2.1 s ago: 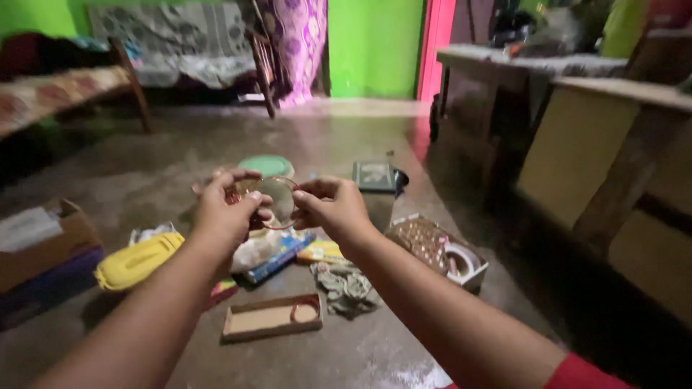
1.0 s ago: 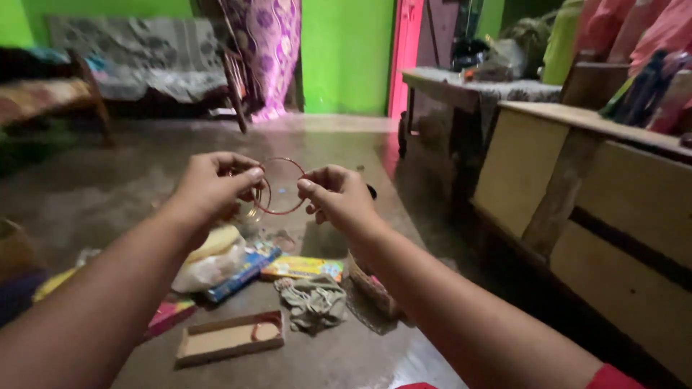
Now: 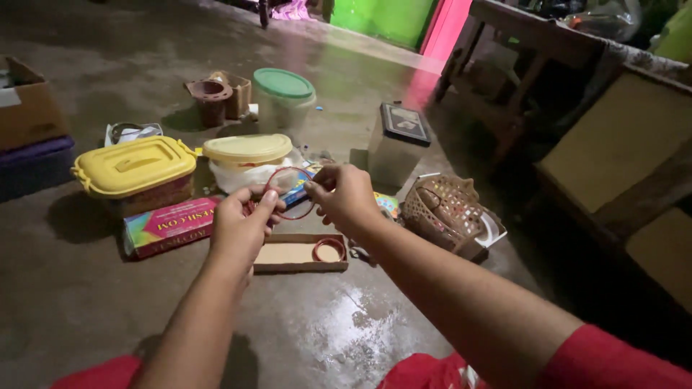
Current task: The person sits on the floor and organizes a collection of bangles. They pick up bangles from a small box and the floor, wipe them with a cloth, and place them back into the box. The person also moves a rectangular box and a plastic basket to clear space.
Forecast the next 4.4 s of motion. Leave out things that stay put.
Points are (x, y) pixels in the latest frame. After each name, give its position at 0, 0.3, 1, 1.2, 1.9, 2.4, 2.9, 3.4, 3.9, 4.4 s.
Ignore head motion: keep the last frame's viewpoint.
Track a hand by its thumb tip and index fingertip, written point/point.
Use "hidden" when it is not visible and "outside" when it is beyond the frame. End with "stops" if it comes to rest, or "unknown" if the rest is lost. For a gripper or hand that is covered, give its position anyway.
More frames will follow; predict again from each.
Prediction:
bunch of red and gold bangles: (251, 209) (261, 205) (269, 208) (265, 204) (284, 222) (295, 233) stops
red bangle: (290, 193) (300, 200) (302, 199) (296, 196) (327, 204) (332, 243) (324, 251) (322, 250) (316, 253) (324, 258)
left hand: (275, 194)/(280, 194) (291, 193)/(294, 196) (292, 198)/(299, 201) (285, 192)/(291, 195) (285, 207)/(289, 203) (298, 205)/(306, 207) (300, 203)/(307, 207) (301, 203)/(309, 207) (300, 201)/(307, 205) (298, 197)/(304, 201)
right hand: (305, 186)/(313, 189) (305, 195)/(313, 199) (306, 186)/(311, 192) (307, 189)/(313, 192) (338, 199)/(345, 198) (348, 232)/(352, 235) (337, 240)/(347, 232) (340, 245)/(340, 238) (332, 236)/(349, 236) (335, 254)/(344, 246)

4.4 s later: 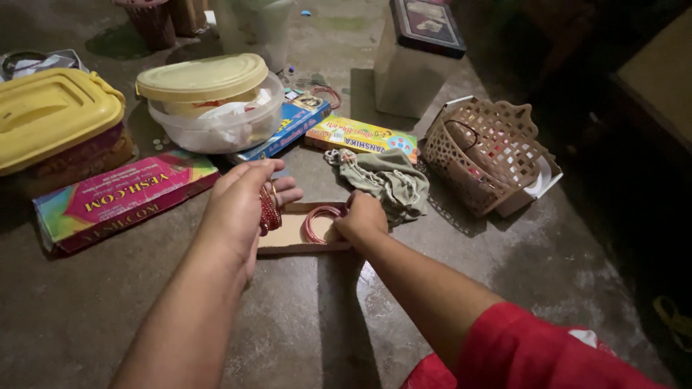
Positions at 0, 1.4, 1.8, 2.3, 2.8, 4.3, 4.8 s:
bunch of red and gold bangles: (269, 207) (203, 196) (113, 187) (155, 196) (216, 197) (267, 213) (264, 208)
thin gold bangle: hidden (258, 171) (320, 176) (239, 208) (309, 186) (327, 215) (331, 216)
left hand: (268, 160)/(282, 163) (220, 175)/(222, 143) (136, 172)/(145, 169) (205, 189)/(203, 180) (247, 186)/(253, 178) (254, 170)/(274, 178) (273, 187)/(272, 172)
right hand: (337, 222)/(349, 209) (294, 174)/(291, 180) (330, 134)/(320, 139) (262, 184)/(266, 201) (337, 174)/(330, 182) (341, 220)/(353, 208) (328, 192)/(343, 182)

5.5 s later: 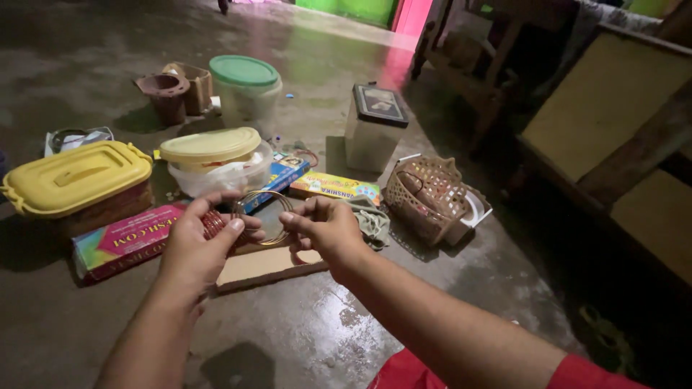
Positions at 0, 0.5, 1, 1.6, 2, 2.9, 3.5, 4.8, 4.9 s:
bunch of red and gold bangles: (215, 224) (209, 225) (215, 239) (235, 246) (234, 247) (238, 238) (222, 226) stops
thin gold bangle: (266, 217) (265, 221) (283, 231) (273, 251) stops
thin gold bangle: hidden hidden hidden hidden hidden (247, 235) (257, 237) (275, 252) (272, 251)
left hand: (239, 220)/(241, 196) (238, 220)/(233, 203) (230, 215)/(223, 208) (233, 215)/(234, 209) (230, 218)/(232, 210) (244, 215)/(249, 203) (244, 226)/(236, 209) stops
right hand: (284, 214)/(293, 218) (290, 218)/(294, 223) (297, 226)/(299, 230) (280, 254)/(288, 239) (281, 254)/(287, 242) (263, 227)/(261, 229) (275, 230)/(276, 233) (288, 230)/(289, 226) (274, 226)/(263, 217)

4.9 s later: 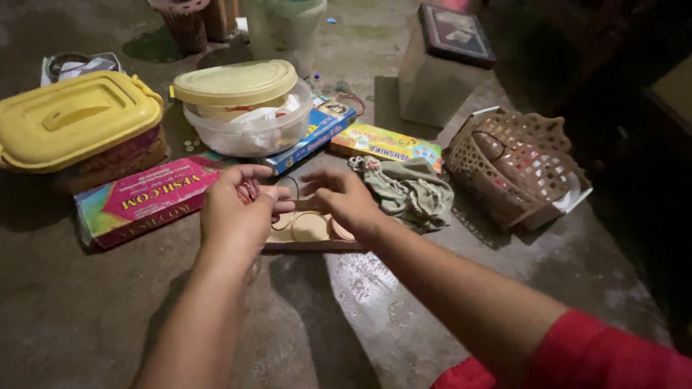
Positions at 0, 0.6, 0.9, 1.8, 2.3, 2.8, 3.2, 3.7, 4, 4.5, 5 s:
bunch of red and gold bangles: (248, 191) (205, 184) (238, 193) (252, 195) (275, 208) (233, 188) (234, 190) (256, 212) (255, 211) (252, 206) (269, 211)
thin gold bangle: (281, 203) (265, 185) (292, 208) (308, 222) (305, 229) (305, 229) (305, 229) hidden hidden hidden hidden
red bangle: hidden hidden hidden hidden hidden (291, 202) (319, 191) (313, 221) (306, 221) (305, 224) hidden
left hand: (275, 189)/(271, 169) (237, 179)/(238, 168) (264, 190)/(266, 178) (272, 195)/(274, 180) (273, 177)/(282, 162) (264, 187)/(250, 163) (256, 186)/(252, 168) (269, 192)/(260, 176) (264, 191)/(258, 175) (259, 197)/(260, 177) (295, 209)/(293, 186)
right hand: (314, 194)/(301, 180) (341, 181)/(345, 191) (301, 198)/(298, 211) (319, 217)/(325, 202) (292, 197)/(286, 194) (311, 186)/(320, 194) (338, 187)/(342, 191) (328, 215)/(337, 209) (323, 220)/(331, 214) (306, 205)/(310, 201) (343, 202)/(341, 202)

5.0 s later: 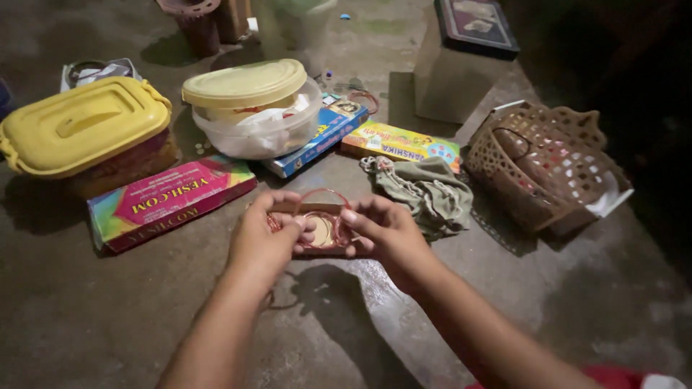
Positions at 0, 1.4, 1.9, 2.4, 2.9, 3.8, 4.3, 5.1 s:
bunch of red and gold bangles: (275, 224) (268, 238) (275, 237) (277, 226) (242, 222) (230, 220) (202, 203) (266, 232)
red bangle: (323, 217) (315, 231) (313, 232) hidden hidden hidden hidden hidden
red bangle: hidden hidden hidden (304, 221) (304, 201) (300, 201) (299, 204) (327, 222)
left hand: (301, 221)/(299, 198) (261, 213)/(259, 191) (273, 209)/(278, 190) (284, 204)/(290, 185) (275, 211)/(283, 200) (266, 200)/(260, 202) (269, 202)/(265, 200) (260, 196)/(272, 190)
right hand: (351, 214)/(349, 214) (322, 230)/(330, 228) (327, 212)/(334, 213) (332, 213)/(328, 211) (340, 199)/(337, 201) (326, 207)/(321, 206) (330, 206)/(329, 204) (345, 220)/(349, 218)

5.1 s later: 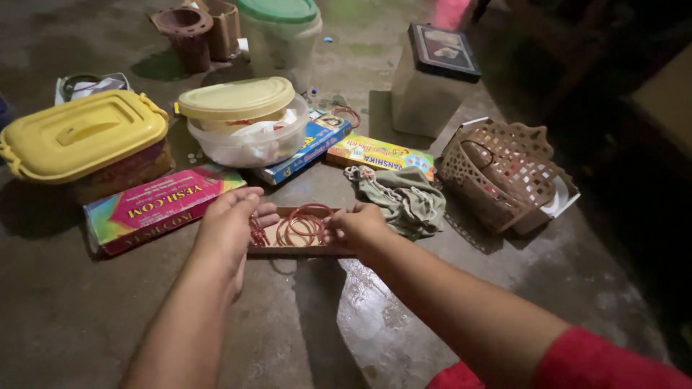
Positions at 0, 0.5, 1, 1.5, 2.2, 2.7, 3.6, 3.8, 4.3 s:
bunch of red and gold bangles: (257, 230) (263, 227) (233, 201) (228, 215) (250, 212) (265, 211) (213, 206) (218, 202) (239, 215)
red bangle: hidden hidden (277, 202) (288, 217) (311, 226) hidden hidden hidden hidden
red bangle: hidden hidden hidden hidden hidden hidden (271, 219) (278, 201) (300, 230)
left hand: (252, 197)/(263, 192) (260, 208)/(265, 193) (259, 197)/(251, 172) (263, 211)/(261, 197) (243, 220)/(249, 189) (242, 183)/(261, 170) (244, 204)/(232, 186) (235, 199)/(226, 191) (224, 190)/(230, 181)
right hand: (329, 221)/(332, 220) (317, 219)/(325, 222) (306, 187)/(302, 193) (309, 203)/(309, 213) (328, 217)/(330, 222) (302, 198)/(296, 206) (296, 206)/(297, 215) (308, 195)/(309, 200) (287, 232)/(295, 231)

